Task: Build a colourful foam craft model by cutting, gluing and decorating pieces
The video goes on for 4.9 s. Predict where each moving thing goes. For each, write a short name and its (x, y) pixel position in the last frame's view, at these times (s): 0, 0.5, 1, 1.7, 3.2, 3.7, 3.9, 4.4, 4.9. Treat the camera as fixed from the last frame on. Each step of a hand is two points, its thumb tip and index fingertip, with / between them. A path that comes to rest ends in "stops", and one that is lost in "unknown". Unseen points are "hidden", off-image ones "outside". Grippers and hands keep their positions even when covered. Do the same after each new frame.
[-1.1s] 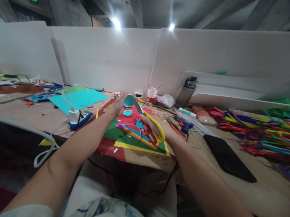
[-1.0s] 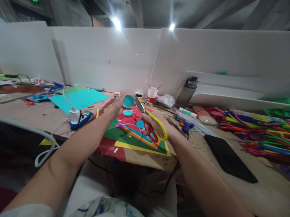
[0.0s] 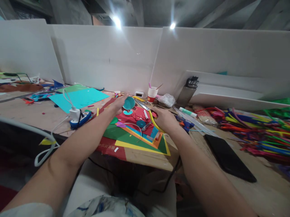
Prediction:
left hand: (129, 91)/(134, 98) (131, 93)/(135, 101) (131, 94)/(136, 100) (130, 95)/(135, 101) (132, 96)/(136, 103) (134, 100)/(140, 99) (130, 95)/(137, 97) (125, 95)/(132, 93) (123, 93)/(133, 94)
right hand: (151, 115)/(148, 108) (150, 115)/(148, 108) (149, 116)/(147, 111) (150, 116)/(147, 110) (153, 115)/(150, 112) (151, 114)/(148, 107) (150, 114)/(148, 107) (145, 113)/(146, 115) (143, 115)/(145, 119)

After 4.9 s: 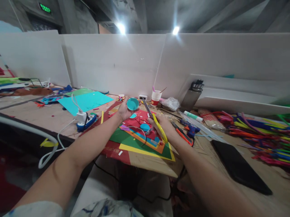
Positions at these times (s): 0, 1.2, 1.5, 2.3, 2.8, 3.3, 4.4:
paper cup lined with teal foam: (133, 104) (137, 106) (137, 106) (136, 108) (135, 108) (136, 109) (134, 111)
left hand: (128, 96)/(138, 97) (136, 98)/(143, 99) (137, 99)/(144, 99) unknown
right hand: (147, 118)/(149, 122) (144, 121)/(150, 127) (145, 121)/(149, 127) (144, 122)/(147, 126) (159, 118)/(157, 112) (159, 119)/(157, 112) (158, 120)/(155, 116)

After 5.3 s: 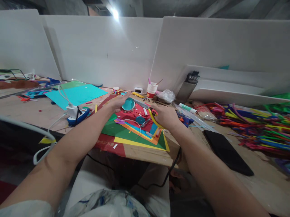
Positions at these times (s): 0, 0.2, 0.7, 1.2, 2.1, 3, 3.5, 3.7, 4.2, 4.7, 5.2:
scissors with yellow and red handles: (150, 111) (149, 111) (149, 112) (151, 110) (160, 104) (155, 103) (154, 106) stops
paper cup lined with teal foam: (128, 104) (128, 104) (128, 104) (128, 104) (141, 111) (133, 102) stops
left hand: (132, 90)/(132, 102) (132, 91)/(131, 102) (131, 91)/(132, 104) (130, 90)/(133, 102) (150, 107)/(153, 109) (132, 90)/(141, 97) (131, 89)/(139, 95) (135, 94)/(138, 94) (136, 101)/(135, 97) (136, 100)/(136, 98) (135, 98)/(136, 97)
right hand: (154, 113)/(150, 107) (153, 113)/(151, 108) (152, 114)/(150, 111) (152, 111)/(149, 107) (148, 105)/(151, 98) (148, 105)/(150, 100) (149, 108)/(150, 105) (149, 108)/(150, 105) stops

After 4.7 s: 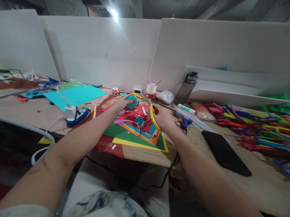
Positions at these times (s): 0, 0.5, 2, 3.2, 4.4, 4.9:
scissors with yellow and red handles: (151, 107) (151, 108) (154, 110) (157, 116) (149, 115) (149, 115)
left hand: (135, 100)/(135, 99) (135, 98)/(135, 98) (134, 102)/(135, 97) (134, 101)/(133, 101) (132, 99)/(129, 99) (133, 100)/(131, 100)
right hand: (147, 110)/(149, 106) (147, 111)/(148, 107) (154, 113)/(154, 109) (158, 118)/(160, 116) unknown

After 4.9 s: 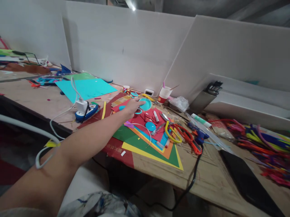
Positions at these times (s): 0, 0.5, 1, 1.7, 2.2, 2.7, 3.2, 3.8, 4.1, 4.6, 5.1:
paper cup lined with teal foam: (145, 104) (148, 106) (145, 99) (126, 81) (128, 84) (126, 83) (126, 86) (138, 98) (145, 104) (146, 103) (147, 102)
teal foam circle: (122, 108) (122, 108) (122, 108) (122, 108) (122, 108) (124, 108) (138, 99) (156, 101) (150, 104) stops
left hand: (147, 102)/(144, 101) (151, 103)/(148, 103) (147, 95)/(145, 96) (126, 78)/(126, 79) (128, 81)/(125, 82) (126, 78)/(123, 82) (126, 82)/(124, 84) (139, 97)/(141, 91) (147, 94)/(152, 99) (147, 91)/(153, 98) (150, 104)/(152, 98)

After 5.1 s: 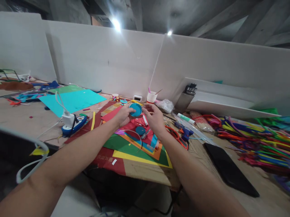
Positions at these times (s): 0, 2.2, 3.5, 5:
paper cup lined with teal foam: (135, 110) (116, 101) (137, 111) (136, 110)
teal foam circle: (135, 110) (117, 102) hidden hidden
teal foam circle with white edge: hidden (131, 108) (138, 110) (136, 108)
left hand: (137, 111)/(138, 105) (119, 102)/(118, 98) (135, 102)/(141, 106) (136, 106)/(140, 105)
right hand: (142, 109)/(142, 106) (128, 113)/(129, 105) (138, 116)/(139, 103) (136, 115)/(142, 101)

